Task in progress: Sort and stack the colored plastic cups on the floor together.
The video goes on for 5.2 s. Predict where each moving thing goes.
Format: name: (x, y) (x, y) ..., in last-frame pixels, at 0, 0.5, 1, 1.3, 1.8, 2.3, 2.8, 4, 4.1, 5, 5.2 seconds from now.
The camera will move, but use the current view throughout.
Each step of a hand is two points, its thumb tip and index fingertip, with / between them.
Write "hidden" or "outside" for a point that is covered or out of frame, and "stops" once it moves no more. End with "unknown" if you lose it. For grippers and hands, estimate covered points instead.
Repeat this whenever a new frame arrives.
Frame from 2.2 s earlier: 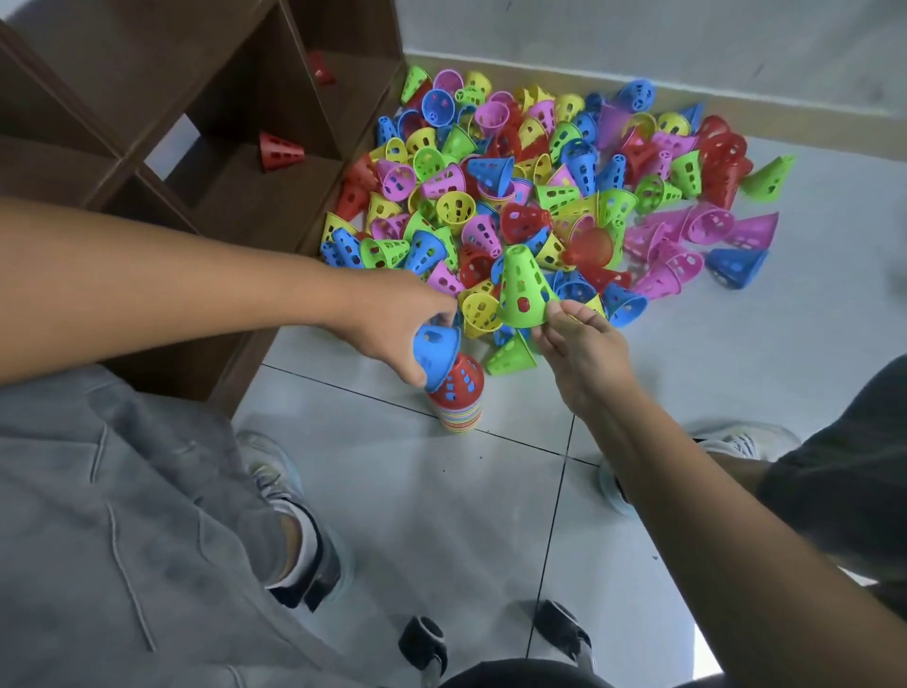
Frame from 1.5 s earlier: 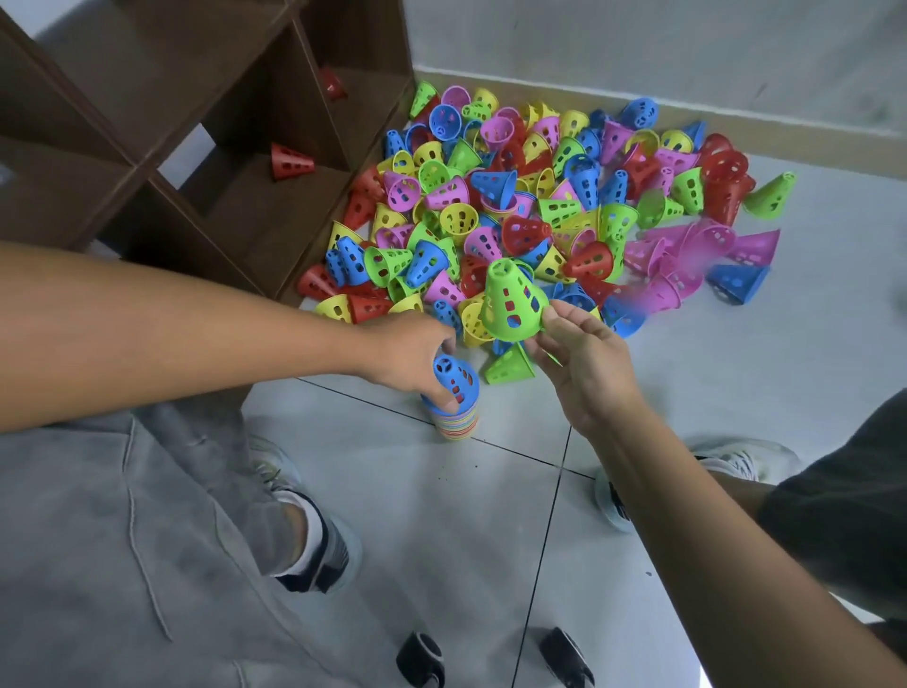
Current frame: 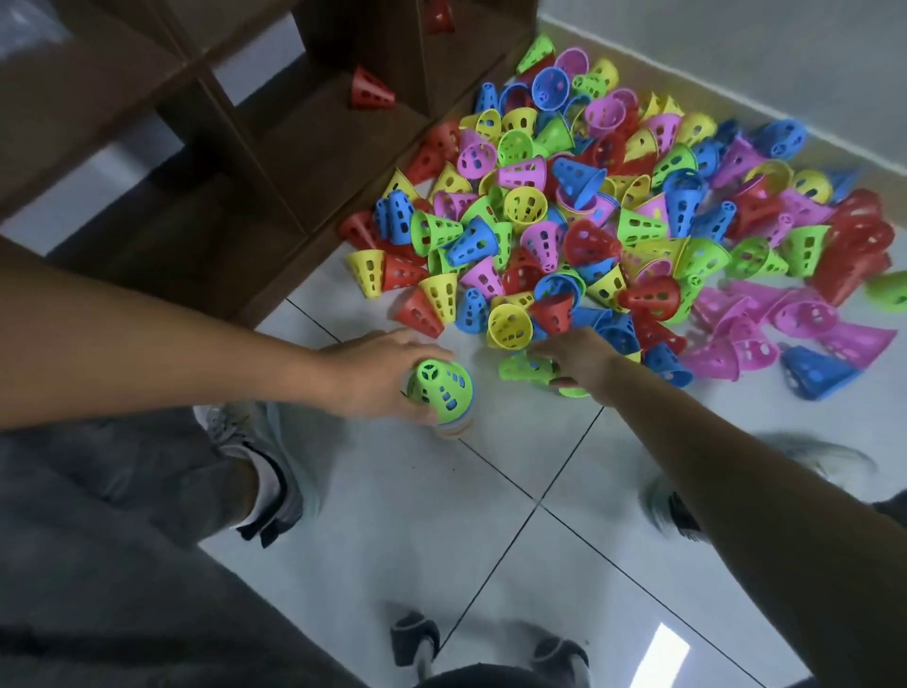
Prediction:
green perforated plastic cup: (527, 369) (514, 274) (447, 223) (427, 322) (438, 388) (449, 386) (445, 390) hidden hidden hidden hidden
yellow perforated plastic cup: (510, 326) (510, 326) (510, 326) (510, 326) (510, 318) (494, 269) (440, 217) (444, 389) (445, 389) (451, 398) (451, 398)
blue perforated plastic cup: hidden (541, 351) (541, 351) (541, 351) (541, 351) (541, 351) (541, 351) (531, 346) (523, 342) (420, 254) (414, 273)
left hand: (438, 415)/(456, 350) (466, 390)/(442, 288) (453, 239)/(448, 197) (445, 330)/(433, 301) (446, 408)/(442, 358) (467, 414)/(450, 363) (471, 253)/(452, 202) (446, 412)/(445, 357) (444, 413)/(444, 358) (451, 296)/(440, 226) (435, 310)/(424, 232)
right hand: (529, 350)/(536, 352) (544, 236)/(524, 248) (527, 168)/(489, 212) (517, 269)/(502, 306) (503, 356)/(501, 352) (542, 255)/(518, 263) (536, 192)/(485, 220) (557, 375)/(549, 353) (555, 356)/(544, 357) (488, 245)/(455, 262) (535, 271)/(522, 283)

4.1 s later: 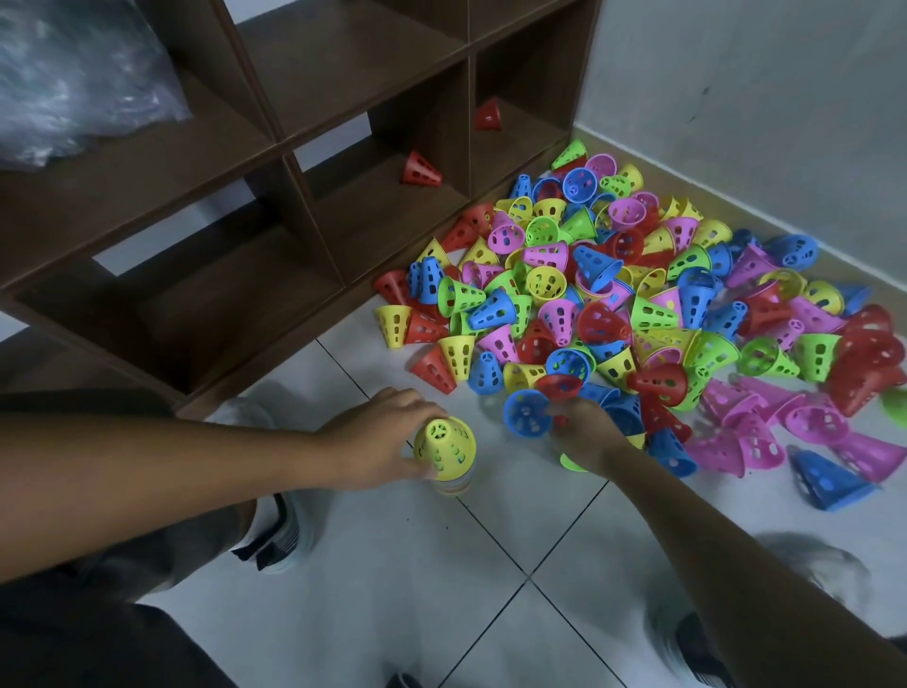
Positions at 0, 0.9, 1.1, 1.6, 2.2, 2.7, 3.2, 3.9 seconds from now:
blue perforated plastic cup: (527, 413) (437, 323) (429, 339) (434, 418) (450, 446) (446, 447) (446, 447) hidden
green perforated plastic cup: (572, 462) (572, 462) (572, 462) (578, 448) (578, 477) (515, 371) (446, 345) (445, 423)
left hand: (441, 470)/(449, 417) (459, 363)/(459, 301) (442, 373)/(444, 305) (433, 442)/(426, 391) (446, 463)/(448, 419) (486, 360)/(461, 334) (461, 317)/(467, 322) (470, 444)/(459, 404)
right hand: (557, 431)/(547, 430) (499, 322)/(468, 333) (542, 349)/(530, 358) (573, 444)/(595, 440) (564, 465)/(602, 453) (533, 365)/(522, 370) (484, 338)/(478, 330) (549, 392)/(551, 384)

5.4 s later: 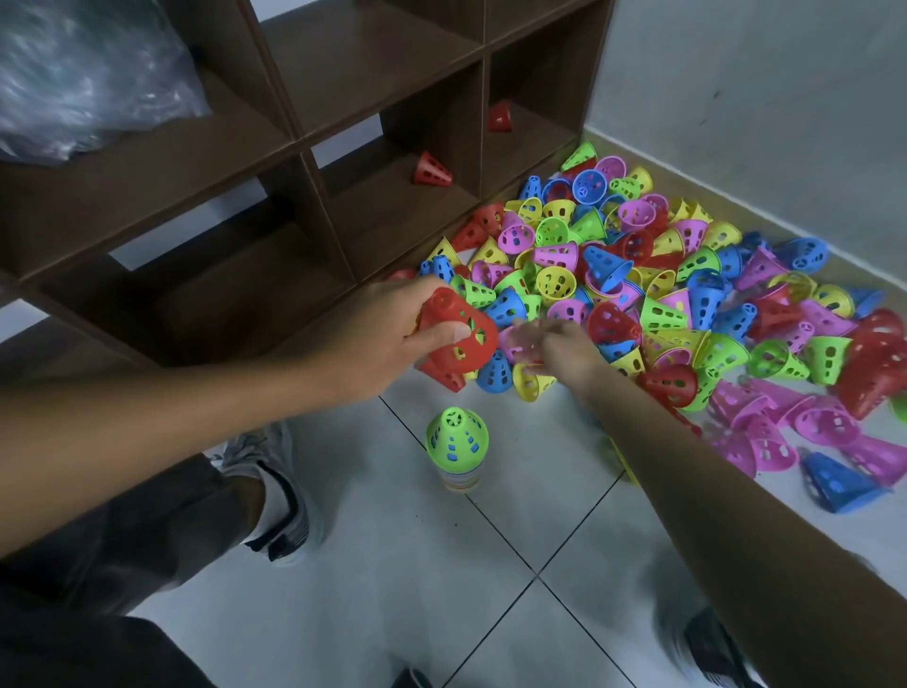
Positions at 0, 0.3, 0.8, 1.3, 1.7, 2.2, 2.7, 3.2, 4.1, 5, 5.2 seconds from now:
red perforated plastic cup: (458, 331) (453, 393) (455, 434) (458, 438) (458, 438) (458, 438) hidden hidden hidden hidden hidden
yellow perforated plastic cup: (531, 380) (531, 380) (532, 384) (507, 345) (468, 301) (465, 363) (465, 428) (466, 436) (486, 452) (486, 452) hidden
yellow perforated plastic cup: (641, 460) (641, 460) (641, 460) (641, 460) (641, 460) (641, 460) (641, 460) (640, 461) (508, 356) (469, 423) (470, 438)
blue perforated plastic cup: hidden hidden hidden hidden hidden hidden hidden hidden (661, 499) (622, 471) (614, 457)
left hand: (468, 324)/(448, 311) (473, 375)/(455, 371) (460, 452)/(469, 398) (468, 386)/(456, 355) (483, 333)/(464, 287) (482, 373)/(450, 346) (482, 442)/(446, 407) (474, 455)/(466, 409) (512, 380)/(508, 308) (475, 437)/(472, 395) (463, 451)/(464, 410)
right hand: (515, 326)/(507, 336) (522, 393)/(530, 382) (522, 395)/(536, 378) (541, 316)/(524, 337) (515, 261)/(486, 288) (615, 320)/(609, 332) (642, 443)/(643, 446) (639, 429)/(641, 436) (518, 341)/(512, 349) (640, 465)/(636, 448) (636, 449)/(634, 433)

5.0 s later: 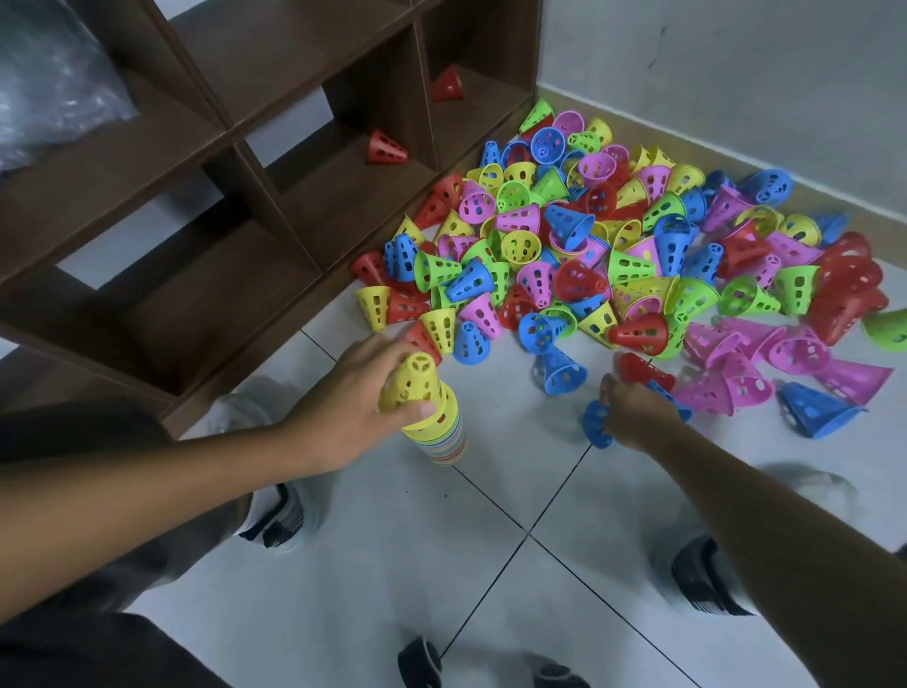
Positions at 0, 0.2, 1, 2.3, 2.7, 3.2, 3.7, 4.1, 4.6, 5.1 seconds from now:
yellow perforated plastic cup: (412, 387) (424, 404) (420, 406) hidden hidden hidden hidden hidden hidden hidden
blue perforated plastic cup: (599, 423) (590, 410) (460, 293) (415, 404) (420, 403) (417, 406) (417, 406) (417, 406) (417, 406) hidden
blue perforated plastic cup: (560, 372) (560, 372) (560, 372) (591, 354) (601, 365) (565, 361) (431, 283) (386, 281) (396, 346) (420, 403)
blue perforated plastic cup: (537, 332) (537, 332) (537, 332) (537, 332) (537, 332) (537, 332) (537, 332) (537, 332) (537, 332) (522, 374)
left hand: (433, 403)/(428, 363) (428, 420)/(425, 380) (429, 243)/(418, 295) (418, 430)/(424, 378) (427, 426)/(424, 363) (427, 364)/(418, 322) (417, 294)/(417, 298) (379, 272)/(385, 276) (400, 350)/(395, 333) (420, 418)/(405, 388)
right hand: (616, 414)/(611, 399) (610, 400)/(607, 384) (487, 286)/(495, 274) (596, 393)/(599, 347) (608, 386)/(619, 347) (552, 377)/(581, 351) (459, 316)/(449, 270) (427, 330)/(395, 268) (536, 335)/(549, 329) (545, 369)/(539, 374)

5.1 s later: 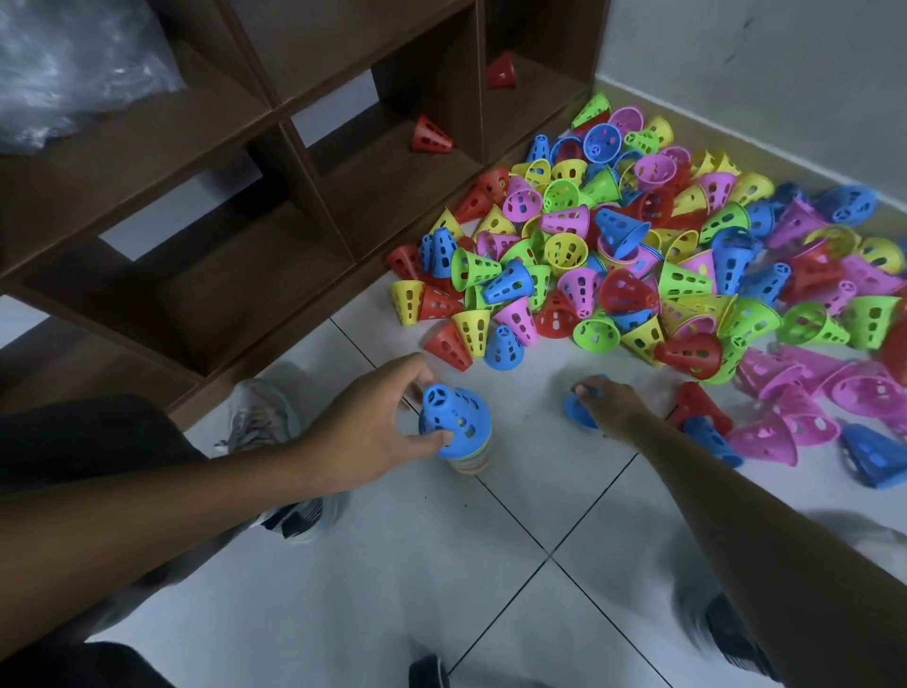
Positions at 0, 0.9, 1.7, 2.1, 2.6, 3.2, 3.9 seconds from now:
blue perforated plastic cup: (581, 407) (458, 310) (477, 414) (475, 437) (470, 432) (460, 425) (460, 425)
blue perforated plastic cup: (710, 441) (710, 441) (710, 441) (710, 441) (704, 489) (608, 432) (495, 306)
left hand: (454, 435)/(440, 400) (439, 286)/(452, 300) (474, 398)/(467, 362) (454, 434)/(448, 398) (473, 427)/(458, 374) (489, 380)/(470, 348) (499, 334)/(484, 321)
right hand: (582, 384)/(574, 388) (470, 327)/(486, 237) (670, 390)/(681, 375) (693, 452)/(731, 426) (695, 473)/(754, 450) (601, 414)/(603, 409) (506, 300)/(513, 265)

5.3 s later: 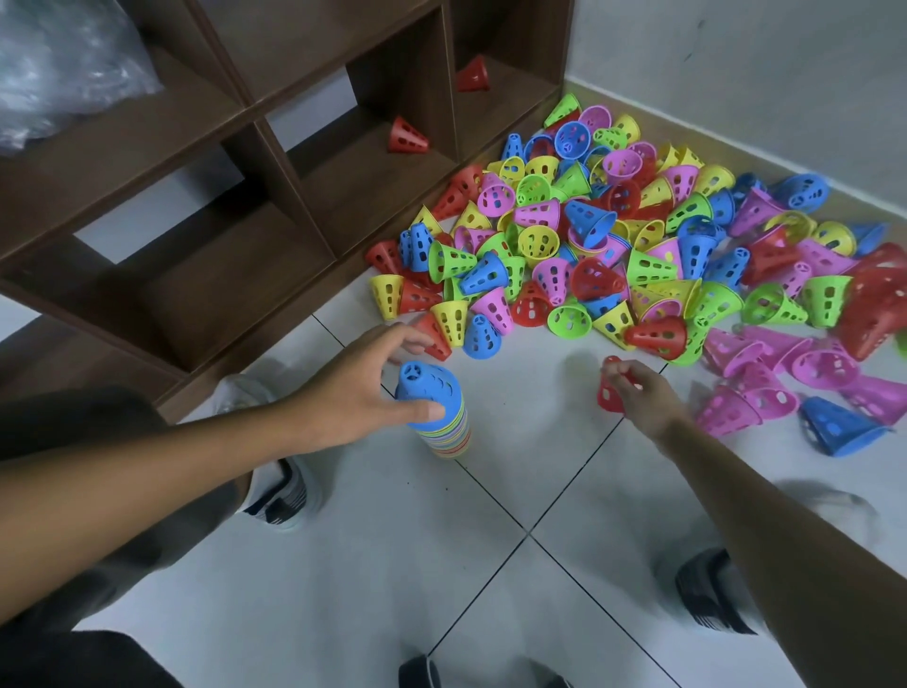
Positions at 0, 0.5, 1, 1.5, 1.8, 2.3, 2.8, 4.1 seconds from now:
red perforated plastic cup: (612, 386) (486, 283) (380, 295) (383, 355) (404, 380) (405, 377) (413, 392) (413, 392)
blue perforated plastic cup: (482, 336) (482, 336) (482, 336) (482, 336) (482, 336) (484, 353) (459, 307) (426, 344)
left hand: (439, 408)/(434, 344) (437, 303)/(432, 299) (409, 284)/(399, 280) (405, 370)/(403, 339) (420, 404)/(422, 359) (419, 402)/(417, 340) (421, 326)/(417, 297) (434, 368)/(419, 321)
right hand: (606, 370)/(600, 377) (494, 294)/(516, 242) (404, 342)/(410, 223) (477, 297)/(478, 293) (474, 350)/(474, 316) (494, 354)/(486, 333) (488, 312)/(492, 298) (560, 326)/(569, 320)

